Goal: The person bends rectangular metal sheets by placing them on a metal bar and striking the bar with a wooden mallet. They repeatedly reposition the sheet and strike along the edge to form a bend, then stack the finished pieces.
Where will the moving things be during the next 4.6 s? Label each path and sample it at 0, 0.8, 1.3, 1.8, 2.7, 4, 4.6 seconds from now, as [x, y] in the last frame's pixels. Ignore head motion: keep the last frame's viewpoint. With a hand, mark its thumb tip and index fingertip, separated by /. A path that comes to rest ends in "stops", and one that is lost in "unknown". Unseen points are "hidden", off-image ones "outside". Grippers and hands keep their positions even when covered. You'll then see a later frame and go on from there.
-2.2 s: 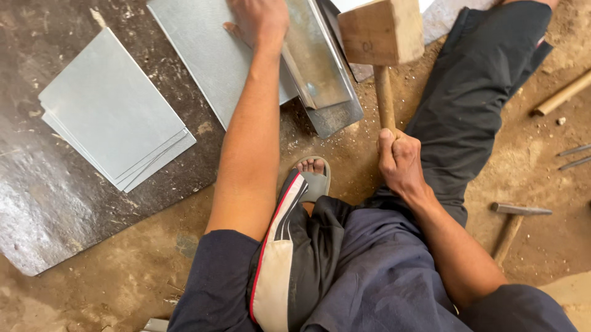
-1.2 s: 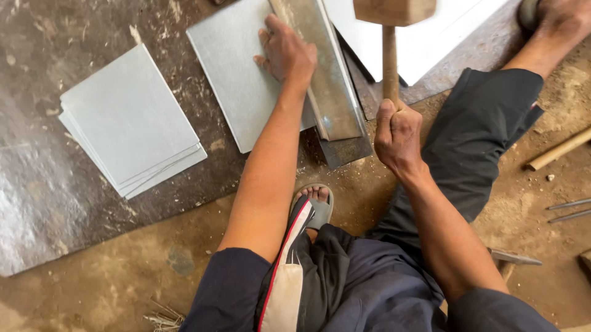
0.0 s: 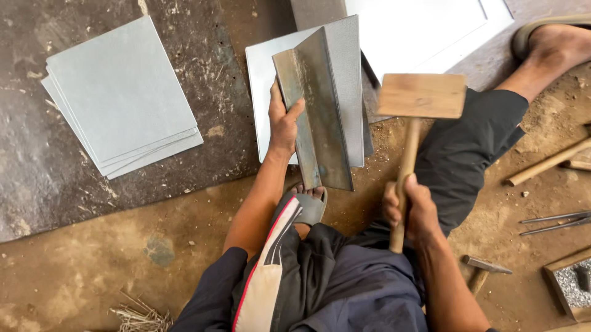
wooden mallet: [416, 116] [424, 122] [424, 122] [424, 122] [420, 126] [385, 29] [374, 38]
steel angle bar: [314, 111] [252, 86] [317, 121] [335, 110] [342, 104] [346, 99] [347, 105]
square grey metal sheet: [303, 92] [350, 65] [297, 97] [289, 94] [295, 89] stops
left hand: [303, 100]/[282, 67] [246, 101]/[213, 57] [303, 114]/[293, 72] [321, 106]/[302, 65] [334, 76]/[353, 46] [345, 77]/[358, 70] [336, 67]/[338, 38]
right hand: [405, 174]/[395, 203] [370, 124]/[366, 145] [352, 116]/[369, 90] [352, 81]/[351, 71] [406, 163]/[416, 160] [386, 95]/[384, 121] [383, 93]/[387, 122]

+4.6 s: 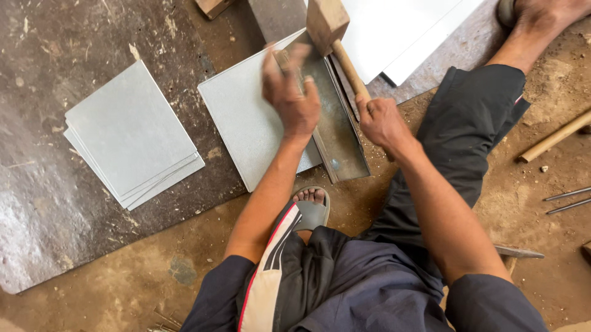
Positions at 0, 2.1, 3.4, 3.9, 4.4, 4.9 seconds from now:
wooden mallet: [336, 46] [389, 116] [361, 5] [377, 36] [332, 128] [427, 114]
steel angle bar: [325, 113] [327, 107] [315, 82] [315, 81] [293, 93] [233, 152]
square grey metal sheet: [263, 111] [254, 104] [256, 85] [255, 93] stops
left hand: [308, 79]/[302, 53] [292, 65]/[277, 48] [294, 60]/[267, 39] [292, 58]/[257, 34] [257, 97]/[256, 73] [224, 163]/[207, 139]
right hand: [358, 95]/[369, 121] [388, 174]/[388, 192] [365, 76]/[367, 108] [379, 116]/[370, 148] [362, 173]/[366, 202] [404, 145]/[415, 131]

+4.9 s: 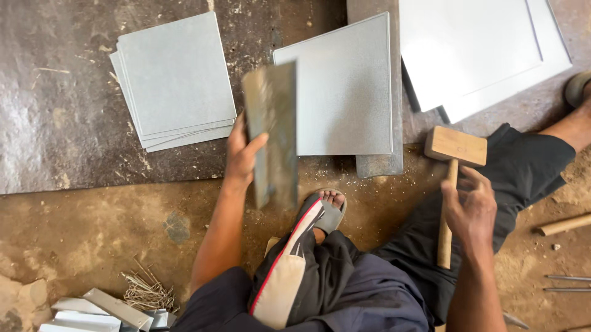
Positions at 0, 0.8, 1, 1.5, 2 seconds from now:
steel angle bar: [272, 134] [236, 216] stops
square grey metal sheet: [337, 92] [247, 90] [222, 103] [176, 71] [191, 71]
left hand: [266, 142]/[256, 113] [289, 148]/[285, 141] [255, 142]/[256, 143] [202, 115]/[201, 119] [226, 144]/[221, 136]
right hand: [442, 184]/[456, 174] [315, 187]/[309, 166] [364, 183]/[361, 175] [440, 160]/[438, 162] [437, 91]/[450, 102]

